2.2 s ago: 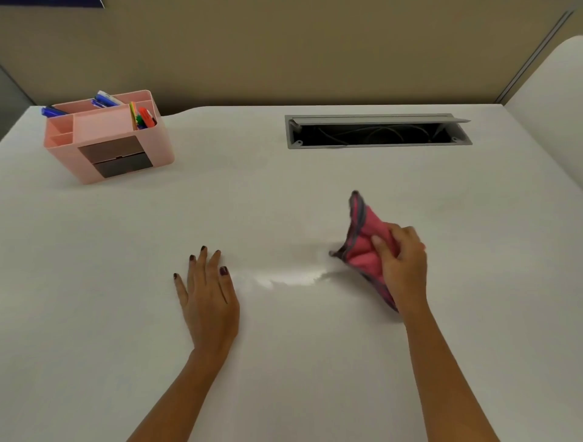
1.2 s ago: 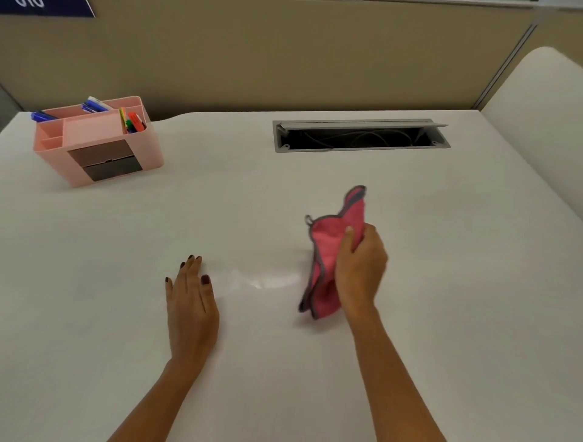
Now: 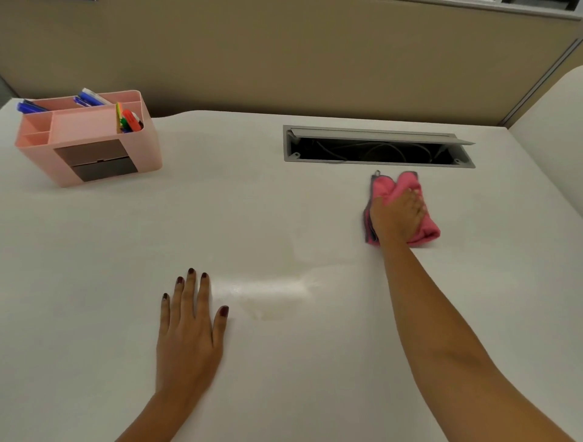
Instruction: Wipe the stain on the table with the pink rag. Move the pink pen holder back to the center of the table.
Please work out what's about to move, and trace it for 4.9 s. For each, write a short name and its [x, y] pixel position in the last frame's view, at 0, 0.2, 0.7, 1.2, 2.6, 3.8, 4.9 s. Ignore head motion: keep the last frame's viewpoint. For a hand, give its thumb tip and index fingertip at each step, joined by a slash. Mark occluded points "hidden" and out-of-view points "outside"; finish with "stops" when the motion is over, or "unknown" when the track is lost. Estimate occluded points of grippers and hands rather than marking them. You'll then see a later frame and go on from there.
pink rag with gray trim: [400, 210] [347, 200] [235, 245] [336, 262] [247, 320] [223, 280] [223, 280]
pink pen holder with markers: [89, 139] [89, 139] [89, 139] [89, 139] [89, 139] [89, 139] [142, 128]
left hand: [222, 307]/[202, 276] [220, 306]/[201, 276] [218, 307]/[199, 278] [212, 313]/[191, 279] [51, 362]/[69, 325] [58, 165]/[17, 143] [101, 136]/[96, 133]
right hand: [386, 195]/[417, 190] [326, 190]/[350, 175] [207, 255]/[215, 223] [315, 257]/[331, 232] [244, 355]/[215, 347] [142, 159]/[145, 133] [185, 133]/[193, 130]

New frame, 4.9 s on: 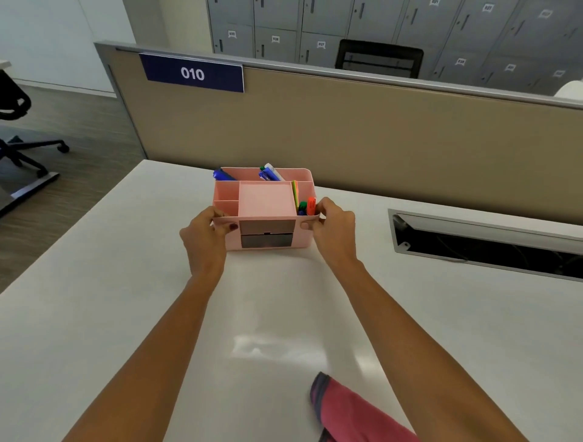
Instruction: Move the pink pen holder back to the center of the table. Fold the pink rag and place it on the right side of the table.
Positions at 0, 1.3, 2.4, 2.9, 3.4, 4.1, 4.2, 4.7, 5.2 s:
pink rag with gray trim: [355, 416] [355, 416] outside outside outside outside outside outside outside
pink pen holder with markers: [265, 209] [344, 193] [344, 193] [344, 193] [344, 193] [344, 193] [344, 193] [344, 193] hidden
left hand: [229, 216]/[223, 211] [310, 191]/[297, 178] [346, 422]/[327, 382] [348, 395]/[326, 361] [437, 424]/outside outside outside outside outside
right hand: [304, 217]/[312, 215] [395, 217]/[416, 190] outside outside outside outside outside outside outside

